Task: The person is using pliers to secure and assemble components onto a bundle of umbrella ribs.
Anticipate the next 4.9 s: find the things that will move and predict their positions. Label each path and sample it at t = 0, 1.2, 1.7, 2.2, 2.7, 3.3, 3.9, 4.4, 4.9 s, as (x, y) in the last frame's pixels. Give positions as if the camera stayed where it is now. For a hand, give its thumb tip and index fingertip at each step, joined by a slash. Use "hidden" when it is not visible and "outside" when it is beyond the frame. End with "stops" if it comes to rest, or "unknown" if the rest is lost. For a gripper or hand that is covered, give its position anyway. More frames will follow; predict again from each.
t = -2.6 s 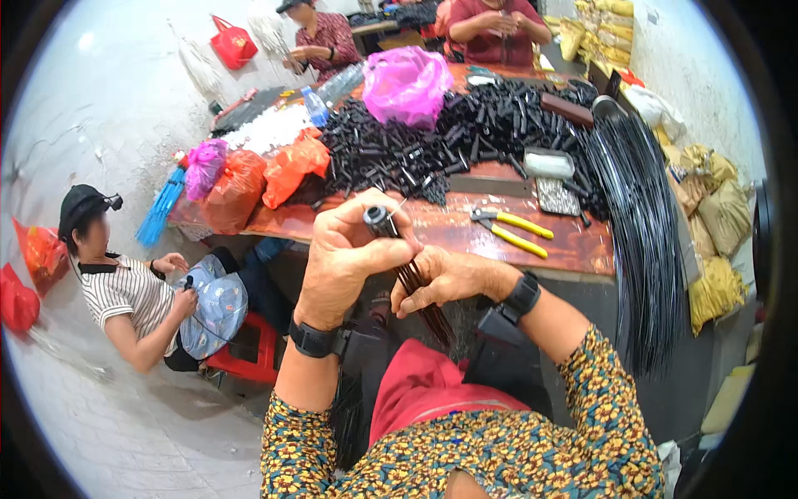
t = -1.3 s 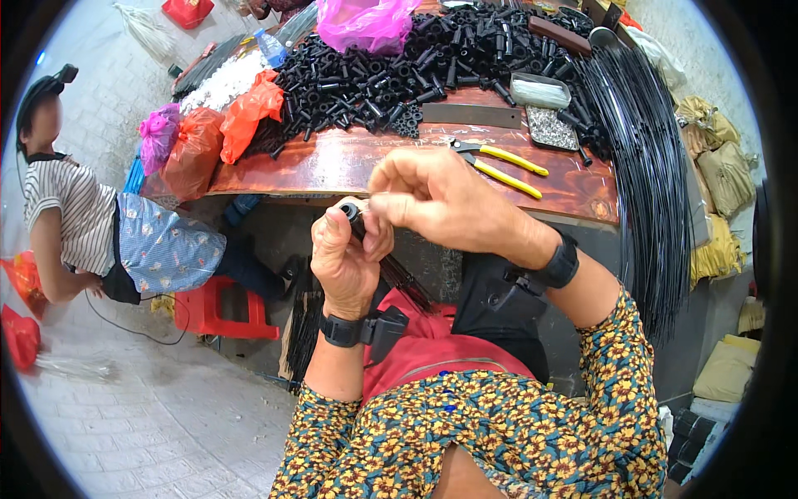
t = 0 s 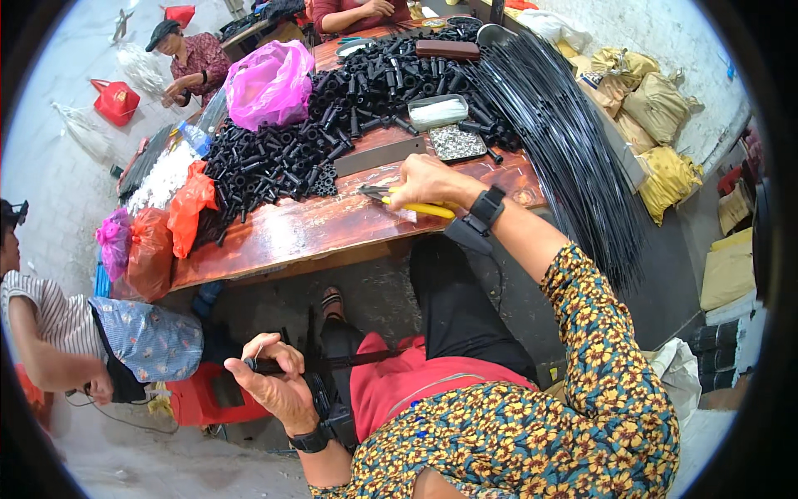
yellow-handled pliers: (404, 201) (329, 305) (335, 288) (332, 310) (336, 312) (353, 319) (339, 312) (331, 305) (337, 299)
bundle of black umbrella ribs: (318, 363) (312, 348) (316, 356) (310, 366) (304, 361) (314, 346) (307, 348) (308, 346) (311, 342)
left hand: (224, 365)/(271, 340) (233, 333)/(291, 287) (247, 341)/(301, 295) (320, 354)/(299, 312) (314, 355)/(305, 313) (321, 355)/(308, 296) (227, 330)/(303, 301) (224, 328)/(293, 292) (233, 322)/(299, 289)
right hand: (400, 209)/(415, 195) (340, 307)/(302, 275) (328, 293)/(312, 276) (345, 306)/(315, 288) (352, 308)/(315, 283) (381, 347)/(380, 336) (376, 321)/(336, 297) (358, 302)/(319, 268) (359, 288)/(338, 265)

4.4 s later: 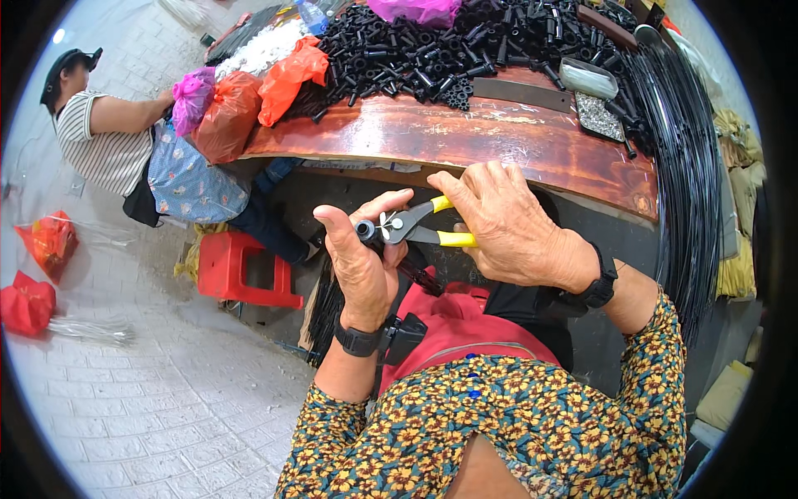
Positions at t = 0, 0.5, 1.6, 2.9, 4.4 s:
yellow-handled pliers: (436, 223) (444, 219) (579, 101) (577, 100) (534, 157)
bundle of black umbrella ribs: (399, 259) (406, 256) (441, 236) (451, 236) (446, 265)
left hand: (310, 208)/(401, 194) (324, 204)/(412, 193) (376, 212)/(417, 212) (412, 191)/(444, 196) (370, 203)/(445, 180)
right hand: (466, 232)/(443, 179) (472, 217)/(463, 184) (593, 113)/(592, 107) (587, 114)/(587, 110) (482, 201)/(476, 165)

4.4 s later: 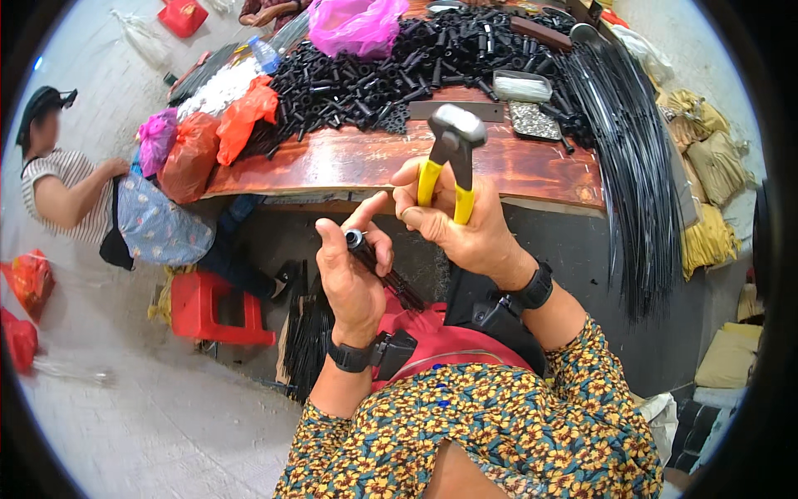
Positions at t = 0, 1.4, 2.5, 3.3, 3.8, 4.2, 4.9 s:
yellow-handled pliers: (450, 165) (380, 186) (379, 245) (368, 244) (361, 252) stops
bundle of black umbrella ribs: (387, 273) (387, 277) (367, 280) (367, 284) (364, 284) (356, 286) (352, 289)
left hand: (311, 224)/(379, 199) (325, 226)/(384, 217) (291, 228)/(374, 217) (294, 233)/(372, 222) (297, 233)/(374, 223) (277, 237)/(355, 220) (282, 240)/(363, 232)
right hand: (406, 210)/(399, 180) (373, 236)/(360, 208) (435, 243)/(421, 225) (442, 237)/(418, 205) (425, 238)/(426, 219) (423, 243)/(400, 213) (420, 237)/(415, 223)

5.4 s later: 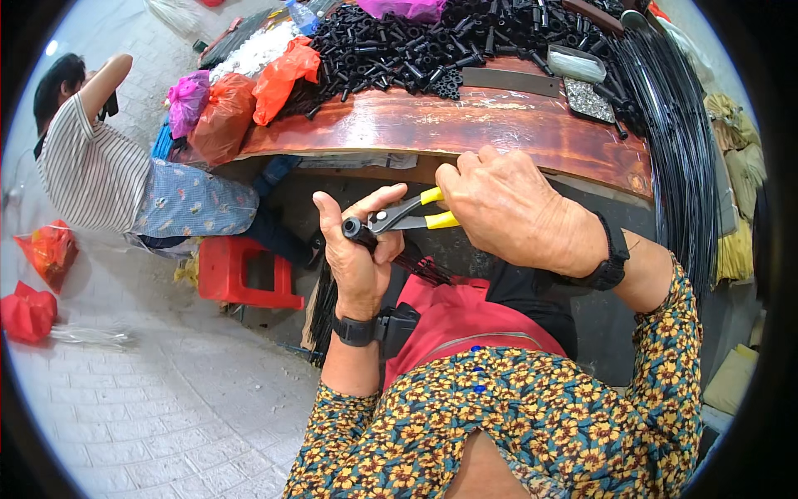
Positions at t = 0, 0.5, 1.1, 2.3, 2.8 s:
yellow-handled pliers: (425, 210) (420, 211) (456, 182) (458, 143) (458, 143)
bundle of black umbrella ribs: (397, 253) (389, 249) (380, 245) (315, 294) hidden
right hand: (466, 204)/(465, 189) (466, 204)/(465, 189) (483, 190)/(490, 171) (504, 249)/(502, 239) unknown

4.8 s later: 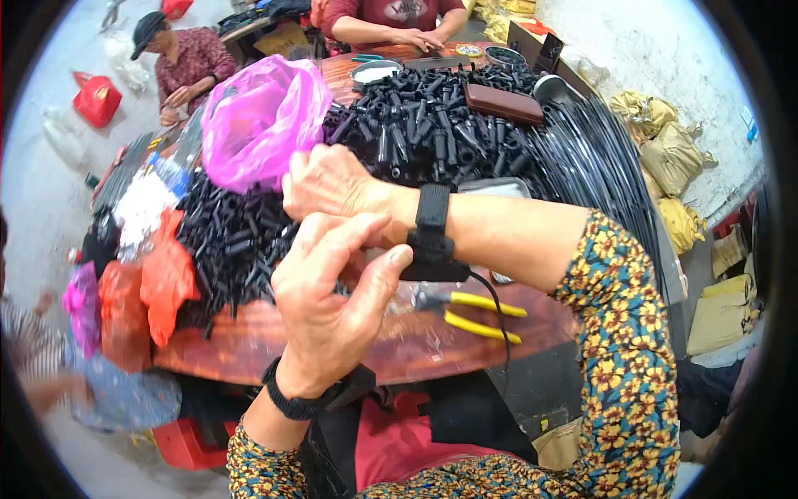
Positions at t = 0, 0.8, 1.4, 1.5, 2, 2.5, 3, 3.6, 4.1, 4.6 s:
left hand: (396, 257)/(381, 219) (251, 105)/(271, 110) (341, 45)/(408, 41) (376, 56)/(405, 34) (488, 32)/outside outside (179, 61)/(188, 61) (305, 28)/outside (322, 35)/(332, 41) (317, 161)/(317, 184)
right hand: (298, 197)/(307, 186) (242, 249)/(246, 242) unknown

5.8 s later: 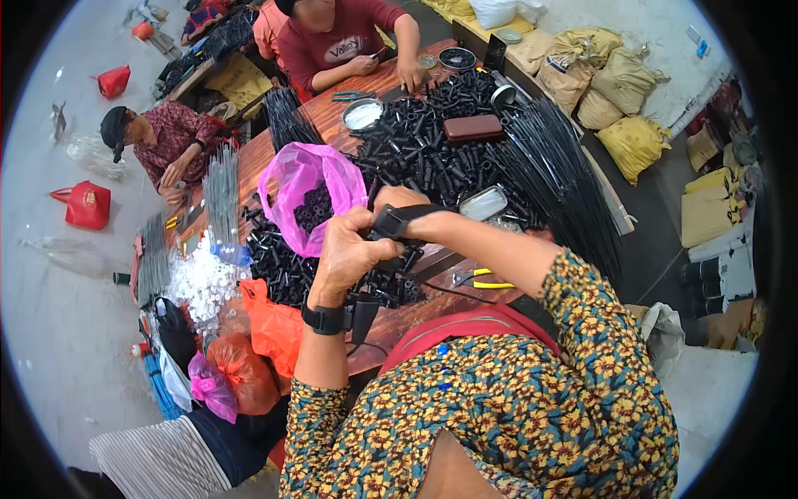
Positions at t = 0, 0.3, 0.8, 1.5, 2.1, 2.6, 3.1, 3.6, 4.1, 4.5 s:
left hand: (396, 249)/(392, 236) (419, 304)/(421, 282) (412, 255)/(412, 246) (282, 195)/(298, 190) (246, 185)/(257, 183) (486, 307)/(478, 307) (497, 324)/(480, 326) (481, 329)/(473, 324) (315, 181)/(330, 183) (322, 188)/(331, 191)
right hand: (377, 219)/(382, 216) (413, 284)/(411, 266) (414, 243)/(409, 199) (413, 230)/(419, 215) (356, 289)/(337, 281) (361, 300)/(355, 312) (397, 318)/(380, 327) (369, 306)/(395, 308) (369, 286)/(354, 276) (352, 305)/(338, 261)

